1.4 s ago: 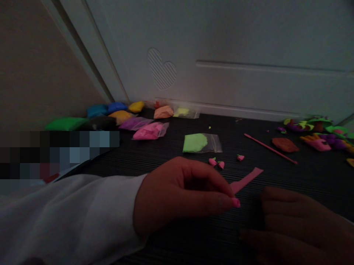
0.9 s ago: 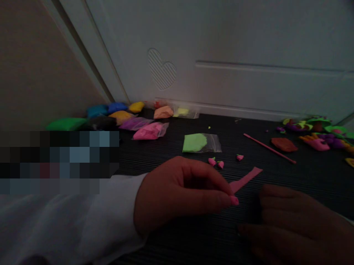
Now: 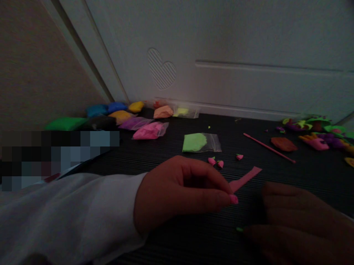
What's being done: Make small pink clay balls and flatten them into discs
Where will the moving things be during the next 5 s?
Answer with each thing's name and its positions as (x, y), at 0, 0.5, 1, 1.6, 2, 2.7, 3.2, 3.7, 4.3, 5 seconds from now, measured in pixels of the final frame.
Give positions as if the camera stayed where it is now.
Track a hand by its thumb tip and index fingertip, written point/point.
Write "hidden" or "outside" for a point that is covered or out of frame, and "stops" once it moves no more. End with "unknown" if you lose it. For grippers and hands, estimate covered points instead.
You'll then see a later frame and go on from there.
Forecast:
small green clay piece: (240, 230) (239, 229) (238, 229) (239, 233) (239, 233) (239, 232) (241, 232) (242, 231) (246, 231) (247, 231)
right hand: (264, 242)/(246, 239) (261, 237)/(246, 237) (257, 224)/(251, 236) (260, 230)/(252, 239) (263, 251)/(244, 246) (258, 242)/(245, 246) (264, 245)/(249, 249) (261, 238)/(245, 246) (266, 239)/(250, 243) (266, 238)/(253, 248)

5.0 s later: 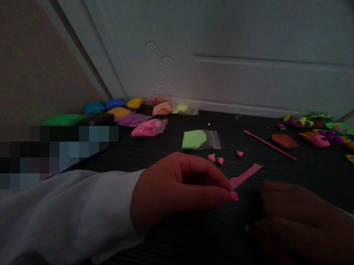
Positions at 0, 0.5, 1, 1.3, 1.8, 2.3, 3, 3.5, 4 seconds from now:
small pink clay bud: (234, 196) (234, 196) (234, 196) (234, 197) (234, 197) (235, 197) (235, 202) (237, 235) hidden
small green clay piece: (247, 228) (242, 221) (239, 220) (239, 220) (239, 220) (239, 218) (245, 221) (265, 228) hidden
left hand: (233, 201)/(236, 201) (233, 203)/(234, 203) (234, 200)/(236, 202) (233, 201)/(235, 201) (235, 201)/(237, 201) (234, 201)/(236, 201) (234, 207)/(240, 206) (238, 240)/(238, 230) (235, 229)/(238, 214)
right hand: (265, 235)/(252, 244) (261, 230)/(253, 242) (258, 219)/(260, 227) (263, 221)/(255, 223) (254, 216)/(249, 224) (255, 220)/(246, 223) (261, 222)/(250, 223) (270, 223)/(258, 213) (261, 226)/(249, 216)

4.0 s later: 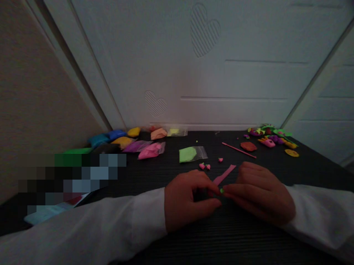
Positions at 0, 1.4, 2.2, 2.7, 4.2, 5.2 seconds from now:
small green clay piece: (222, 191) (218, 196) (217, 195) (216, 195) stops
left hand: (220, 203)/(222, 196) (218, 197)/(218, 196) (221, 202)/(221, 196) (220, 200)/(220, 196) (218, 201)/(220, 192) (213, 197)/(219, 196)
right hand: (234, 198)/(226, 192) (230, 201)/(222, 195) (231, 203)/(223, 198) (230, 202)/(222, 197) (230, 204)/(223, 199) (227, 205)/(220, 204)

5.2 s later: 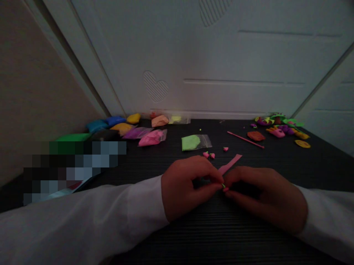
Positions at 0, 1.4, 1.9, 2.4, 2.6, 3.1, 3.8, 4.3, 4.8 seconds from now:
small pink clay bud: (226, 189) (227, 189) (227, 189) (228, 184) (227, 184) (227, 185) (227, 176) stops
small green clay piece: (223, 186) (224, 190) (223, 188) (223, 183) (223, 182) (224, 182) (224, 174) stops
left hand: (219, 186)/(224, 185) (220, 190)/(226, 189) (219, 190)/(222, 185) (221, 187)/(220, 179) (224, 189)/(222, 185) (224, 187)/(223, 184) (221, 181)/(223, 177) stops
right hand: (233, 195)/(226, 192) (231, 194)/(225, 185) (232, 194)/(224, 182) (234, 191)/(228, 181) (233, 190)/(227, 180) (233, 190)/(226, 179) (229, 181)/(229, 170) stops

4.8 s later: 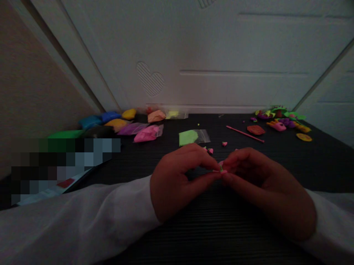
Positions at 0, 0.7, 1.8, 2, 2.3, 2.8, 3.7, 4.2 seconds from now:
small green clay piece: (221, 169) (223, 168) hidden hidden hidden (220, 172) (224, 176) (224, 177)
right hand: (225, 179)/(225, 168) (224, 177)/(224, 165) (229, 184)/(218, 168) (228, 183)/(218, 169) (229, 183)/(217, 170) (229, 182)/(220, 163) (231, 180)/(224, 165) (232, 183)/(223, 168)

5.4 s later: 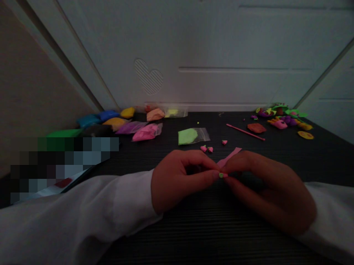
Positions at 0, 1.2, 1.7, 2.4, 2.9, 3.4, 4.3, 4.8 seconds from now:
left hand: (219, 177)/(220, 179) (221, 178)/(221, 176) (223, 178)/(220, 176) (219, 175)/(220, 162) (217, 174)/(220, 169) stops
right hand: (232, 182)/(222, 175) (232, 181)/(221, 168) (232, 183)/(223, 176) (226, 175)/(220, 172) (225, 178)/(221, 175) stops

